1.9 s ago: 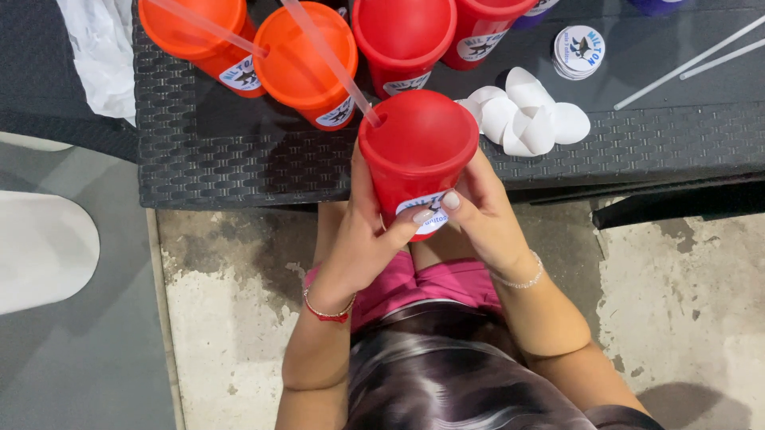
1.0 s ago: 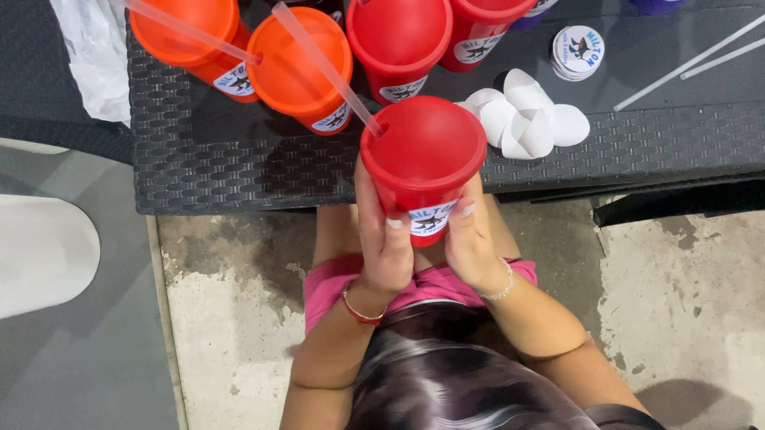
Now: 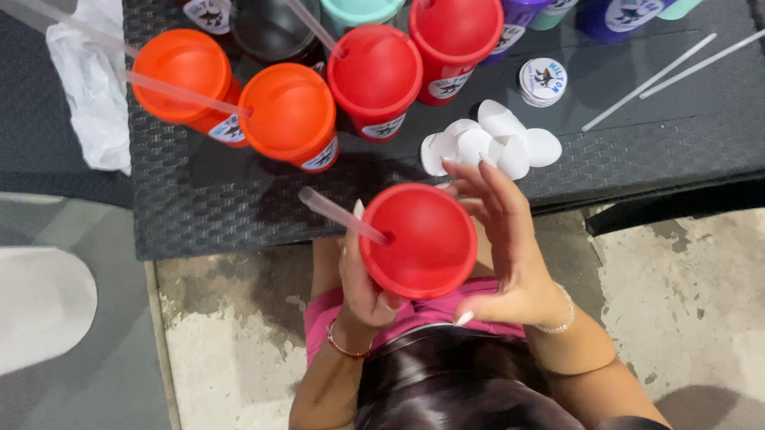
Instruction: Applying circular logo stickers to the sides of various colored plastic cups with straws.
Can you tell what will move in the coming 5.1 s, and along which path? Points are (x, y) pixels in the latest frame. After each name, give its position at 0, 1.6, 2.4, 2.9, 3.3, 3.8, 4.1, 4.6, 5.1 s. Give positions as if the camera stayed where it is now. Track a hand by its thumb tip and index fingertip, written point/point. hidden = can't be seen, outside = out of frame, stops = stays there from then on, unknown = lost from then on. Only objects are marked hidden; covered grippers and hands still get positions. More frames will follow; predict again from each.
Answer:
red lidded cup with straw and logo: (417, 242) (658, 28) stops
plain red lidded cup with straw: hidden outside outside (421, 43) (440, 242) (379, 184) (387, 176) (394, 179) (441, 261)
round logo sticker: (544, 79) (544, 79) (544, 79) (544, 79) (544, 79) (544, 79) (544, 79) (544, 70) (536, 150)
left hand: (390, 302)/(359, 211) (401, 195)/(379, 158) (398, 194)/(381, 158) (394, 205)/(385, 168) (437, 268)/(426, 185) (434, 199)/(334, 169) (433, 198)/(340, 165) (436, 201)/(344, 163) (401, 235)/(373, 213)
right hand: (452, 321)/(465, 171) outside outside unknown

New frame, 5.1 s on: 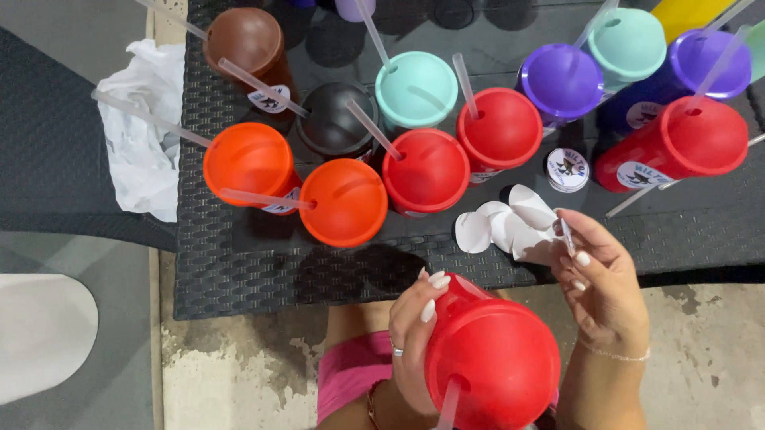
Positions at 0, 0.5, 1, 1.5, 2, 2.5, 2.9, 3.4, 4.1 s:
plain red lidded cup with straw: (488, 356) (482, 301) (484, 310) (478, 294) (453, 287) (460, 294) (481, 297) (472, 289) (449, 260)
round logo sticker: (568, 236) (537, 417) (624, 341) (522, 391) (548, 396) (506, 357) (487, 371) (491, 352) (540, 318)
left hand: (448, 326)/(427, 310) (478, 322)/(445, 278) (489, 329)/(434, 274) (477, 309)/(425, 267) (482, 316)/(406, 256) (493, 323)/(415, 253) (501, 337)/(436, 260) (484, 308)/(426, 248) (438, 318)/(406, 312)
right hand: (574, 254)/(563, 212) (534, 373)/(546, 391) (630, 330)/(609, 325) (552, 385)/(533, 366) (543, 404)/(522, 372) (521, 351)/(523, 358) (507, 372)/(497, 362) (505, 357)/(513, 359) (548, 314)/(535, 320)

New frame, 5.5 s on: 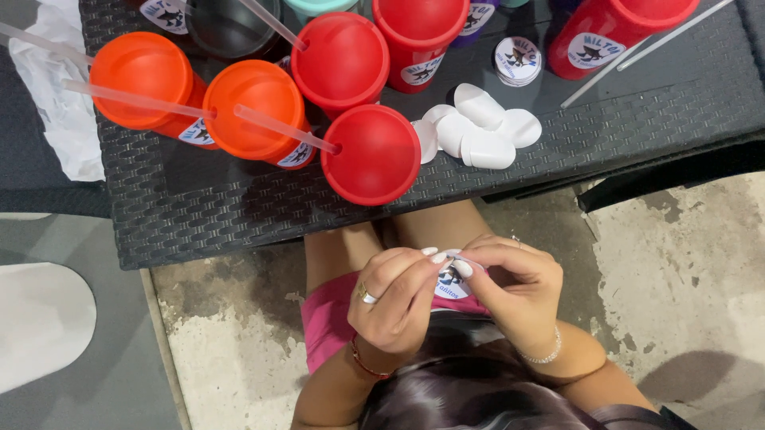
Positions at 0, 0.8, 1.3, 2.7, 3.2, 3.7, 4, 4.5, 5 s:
round logo sticker: (453, 275) (455, 266) (457, 271) (473, 253) (473, 254) (471, 254) (473, 253) (473, 254) (462, 263)
left hand: (436, 261)/(438, 262) (431, 261)/(437, 254) (432, 261)/(440, 258) (444, 263)/(442, 262) (449, 258)/(455, 256) (447, 257)/(453, 256) (448, 257)/(453, 254) (443, 245)/(454, 249) (449, 245)/(454, 251)
right hand: (458, 262)/(458, 264) (451, 258)/(451, 256) (455, 264)/(454, 261) (468, 257)/(466, 253) (468, 251)/(469, 249) (469, 247)/(468, 248) (472, 246)/(470, 248) (465, 250)/(471, 249) (462, 252)/(460, 250)

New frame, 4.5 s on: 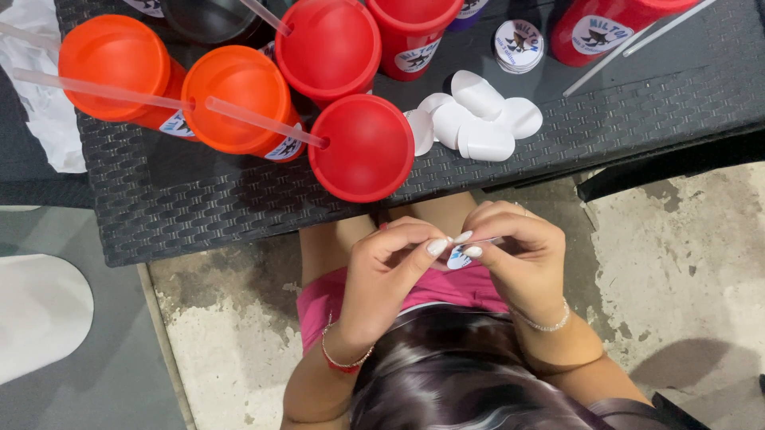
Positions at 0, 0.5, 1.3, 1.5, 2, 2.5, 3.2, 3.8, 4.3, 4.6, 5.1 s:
round logo sticker: (470, 251) (459, 260) (461, 270) (463, 266) (461, 274) (460, 272) (467, 258) stops
left hand: (439, 241)/(450, 245) (445, 243)/(450, 248) (445, 266)/(444, 251) (448, 259)/(445, 248) (439, 276)/(440, 262) (442, 266)/(443, 256) (445, 256)/(449, 253) (441, 254)/(448, 253) (440, 253)/(448, 251) stops
right hand: (462, 246)/(468, 245) (459, 248)/(456, 246) (462, 255)/(460, 253) (463, 253)/(461, 252) (461, 262)/(457, 260) (463, 259)/(460, 257) (462, 252)/(469, 245) stops

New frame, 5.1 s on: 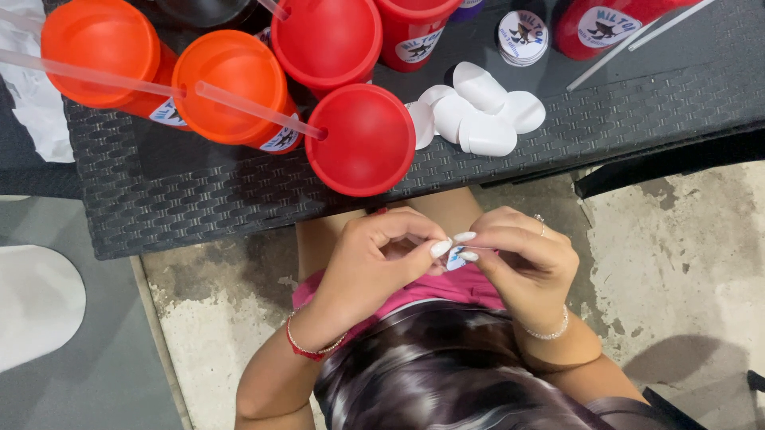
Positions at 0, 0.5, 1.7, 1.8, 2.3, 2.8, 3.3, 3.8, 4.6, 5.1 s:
round logo sticker: (463, 254) (466, 253) (465, 262) (465, 262) (464, 258) (471, 273) (467, 282) (473, 273) (471, 262) (468, 261)
left hand: (441, 246)/(450, 242) (443, 258)/(445, 248) (452, 256)/(452, 251) (451, 260)/(453, 254) (449, 268)/(452, 254) (456, 280)/(455, 275) (455, 295)/(456, 289) (447, 272)/(455, 269) (444, 259)/(452, 257) (447, 254)/(449, 256)
right hand: (459, 247)/(467, 245) (467, 250)/(475, 247) (470, 257)/(477, 255) (470, 257)/(476, 255) (476, 261)/(476, 259) (483, 282)/(478, 274) (484, 288)/(480, 282) (489, 269)/(478, 263) (480, 262)/(477, 258) (472, 260)/(472, 254)

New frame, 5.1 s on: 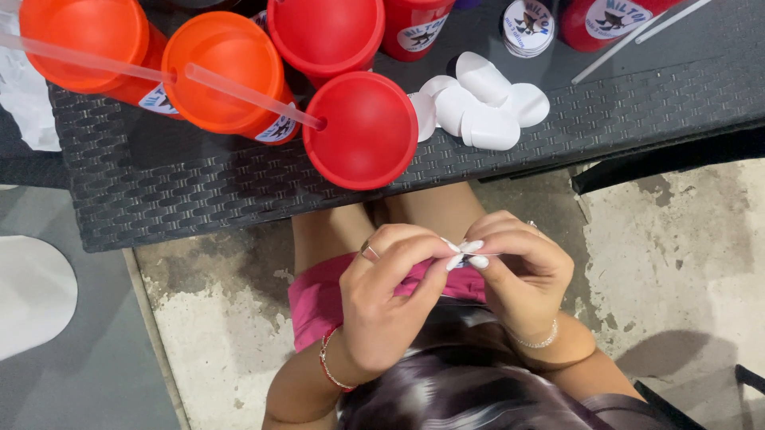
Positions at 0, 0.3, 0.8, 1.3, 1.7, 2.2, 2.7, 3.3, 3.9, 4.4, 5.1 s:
round logo sticker: (470, 257) (465, 258) (472, 260) (475, 274) (475, 277) (470, 270) (474, 268) (479, 263) (478, 259) (475, 247) (479, 254)
left hand: (448, 250)/(451, 252) (433, 247)/(438, 242) (442, 265)/(447, 258) (443, 268)/(450, 267) (444, 268)/(452, 267) (449, 284)/(455, 272) (437, 262)/(448, 256) (454, 268)/(460, 262) (457, 267)/(462, 257) (440, 245)/(444, 241) (443, 258)/(452, 250)
right hand: (474, 257)/(474, 250) (475, 250)/(475, 250) (475, 267)/(478, 261) (481, 278)/(481, 272) (483, 279)/(481, 274) (474, 269)/(474, 264) (482, 268)/(475, 264) (483, 261)/(485, 258) (485, 259)/(484, 257) (485, 247)/(483, 241) (481, 263)/(479, 252)

